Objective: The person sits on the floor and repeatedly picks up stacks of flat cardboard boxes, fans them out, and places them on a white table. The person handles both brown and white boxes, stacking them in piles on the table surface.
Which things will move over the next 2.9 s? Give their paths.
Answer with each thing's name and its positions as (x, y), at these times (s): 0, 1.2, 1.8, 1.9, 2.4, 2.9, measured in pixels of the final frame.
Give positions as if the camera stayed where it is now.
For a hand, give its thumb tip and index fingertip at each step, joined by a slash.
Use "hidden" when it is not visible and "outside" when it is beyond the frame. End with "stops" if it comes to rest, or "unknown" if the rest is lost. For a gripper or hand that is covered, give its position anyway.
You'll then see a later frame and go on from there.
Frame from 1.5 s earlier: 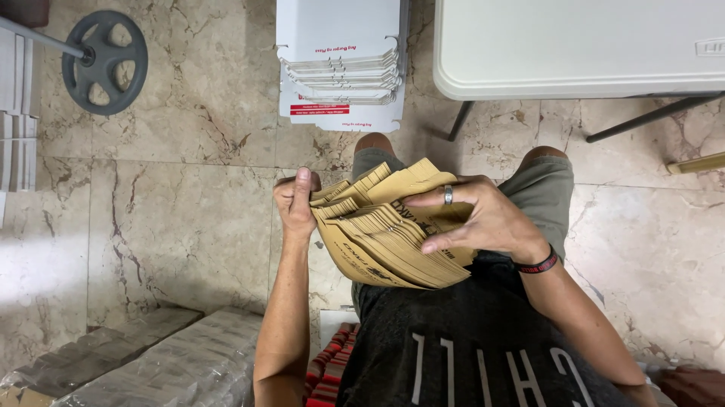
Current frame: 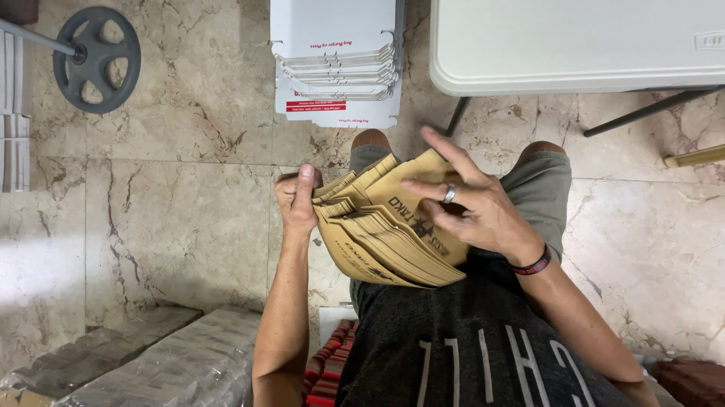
right hand: (427, 214)/(408, 187) (425, 205)/(405, 189) (419, 247)/(401, 193) (419, 244)/(401, 193) (424, 226)/(399, 197) (417, 246)/(399, 198)

